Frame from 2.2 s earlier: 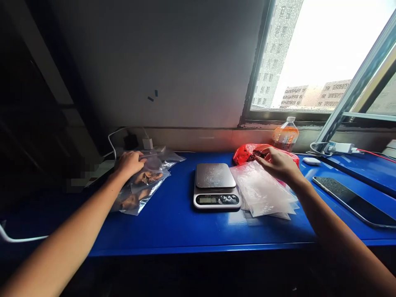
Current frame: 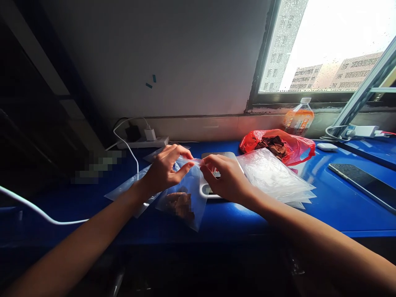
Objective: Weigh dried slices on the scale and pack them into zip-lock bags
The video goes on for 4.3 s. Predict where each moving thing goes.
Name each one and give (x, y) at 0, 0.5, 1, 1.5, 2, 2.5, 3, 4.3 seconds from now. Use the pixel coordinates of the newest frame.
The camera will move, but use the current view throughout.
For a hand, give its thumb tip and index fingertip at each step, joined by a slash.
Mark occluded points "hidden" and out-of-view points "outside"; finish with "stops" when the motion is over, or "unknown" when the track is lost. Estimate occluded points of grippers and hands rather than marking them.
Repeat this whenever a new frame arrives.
clear zip-lock bag for dried slices: (184, 198) (184, 199) (189, 206) (186, 216) (181, 221) (188, 202) (206, 200) (196, 129)
left hand: (192, 163)/(191, 160) (194, 164)/(192, 165) (204, 176)/(203, 176) (203, 175)/(204, 178) (199, 180)/(198, 178) (180, 164)/(180, 167) (182, 169)/(181, 171) (166, 135)/(166, 145)
right hand: (202, 167)/(202, 171) (199, 166)/(206, 169) (208, 179)/(207, 168) (211, 171)/(210, 171) (199, 178)/(208, 182) (204, 162)/(214, 165) (209, 160)/(209, 158) (210, 147)/(208, 141)

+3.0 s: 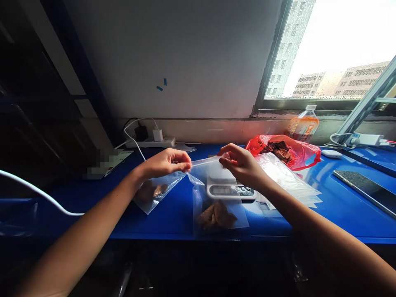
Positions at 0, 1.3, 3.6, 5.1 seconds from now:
clear zip-lock bag for dried slices: (218, 198) (209, 131) hidden (200, 134)
left hand: (193, 168)/(191, 170) (180, 135)/(178, 145) (203, 168)/(202, 172) (178, 138)/(177, 138)
right hand: (219, 161)/(218, 159) (223, 148)/(218, 142) unknown

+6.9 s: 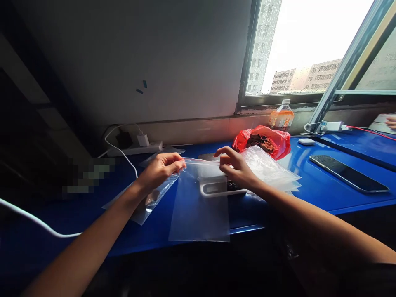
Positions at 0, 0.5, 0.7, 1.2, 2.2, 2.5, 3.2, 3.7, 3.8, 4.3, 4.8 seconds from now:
clear zip-lock bag for dried slices: (201, 200) (213, 233) (213, 230) (208, 228) (194, 180) (195, 175) (267, 162) stops
digital kitchen scale: (221, 177) (221, 177) (221, 177) (221, 177) (221, 177) (221, 177) (221, 177) (219, 177) (217, 176) (211, 171) (215, 172)
left hand: (187, 165)/(186, 171) (200, 183)/(200, 189) (204, 181)/(203, 182) (201, 178)/(203, 182) (174, 151)/(174, 152) (172, 148)/(173, 148) (184, 180)/(191, 175) (176, 179)/(174, 173) (175, 179)/(174, 173) (168, 175)/(175, 168) (172, 175)/(174, 173)
right hand: (222, 168)/(217, 160) (207, 185)/(202, 176) (211, 184)/(206, 176) (207, 180)/(206, 173) (235, 145)/(226, 146) (216, 153)/(208, 157) unknown

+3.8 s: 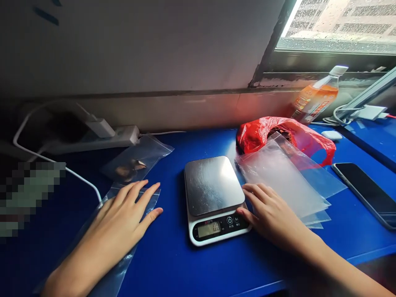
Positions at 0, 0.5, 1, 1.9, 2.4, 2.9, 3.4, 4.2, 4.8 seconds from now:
clear zip-lock bag with red strip: (114, 243) (114, 243) (114, 243) (119, 248) outside outside outside (205, 244) hidden
digital kitchen scale: (216, 200) (209, 202) (213, 204) (207, 199) stops
left hand: (157, 205)/(156, 184) (144, 203)/(156, 183) (152, 200)/(155, 190) (153, 196)/(146, 196) (207, 209)/(201, 202) (207, 231)/(201, 222) (212, 224)/(199, 218) (155, 229)/(154, 205) unknown
right hand: (237, 207)/(240, 201) (234, 213)/(228, 188) (230, 226)/(232, 180) (211, 234)/(210, 194) (210, 213)/(203, 204) (217, 237)/(219, 236) (230, 292)/(227, 260) (239, 199)/(225, 177) (259, 235)/(241, 196)

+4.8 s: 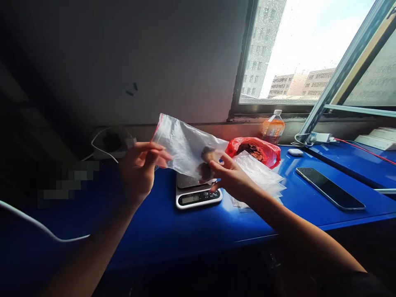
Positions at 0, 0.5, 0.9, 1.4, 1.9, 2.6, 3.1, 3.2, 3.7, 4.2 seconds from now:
clear zip-lock bag with red strip: (189, 148) (287, 138) (279, 133) (271, 128) (233, 134) (171, 144) (171, 149) (174, 151) (178, 185) (189, 197)
left hand: (159, 149)/(161, 150) (199, 183)/(205, 178) (197, 186)/(203, 186) (196, 188)/(202, 187) (198, 185)/(204, 179) (149, 144)/(150, 144) (152, 146)/(153, 147) (155, 146)/(155, 147) (172, 162)/(175, 158) (173, 165)/(175, 174)
right hand: (211, 163)/(210, 159) (299, 148)/(302, 139) unknown

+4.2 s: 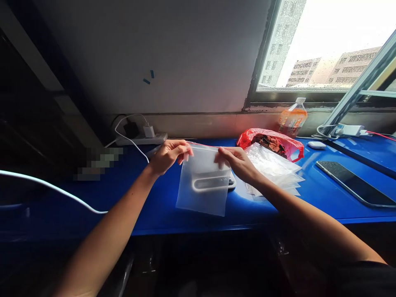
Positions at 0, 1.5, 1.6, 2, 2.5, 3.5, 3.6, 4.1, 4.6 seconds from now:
clear zip-lock bag with red strip: (204, 179) (172, 157) (171, 145) (251, 143) (266, 165) stops
zip-lock bag with dried slices: (165, 150) (165, 150) (165, 150) (165, 150) (167, 147) (213, 176) (213, 176) (210, 177) (202, 160)
left hand: (188, 149)/(191, 157) (155, 123)/(142, 143) (152, 120)/(141, 141) (180, 141)/(182, 141) (173, 147)/(173, 142) (216, 174)/(214, 179) (215, 173)/(213, 180) (215, 174)/(217, 176) (222, 172)/(215, 177)
right hand: (218, 148)/(216, 165) (227, 142)/(232, 131) (227, 139)/(229, 131) (251, 128)/(251, 132) (267, 138)/(267, 136) unknown

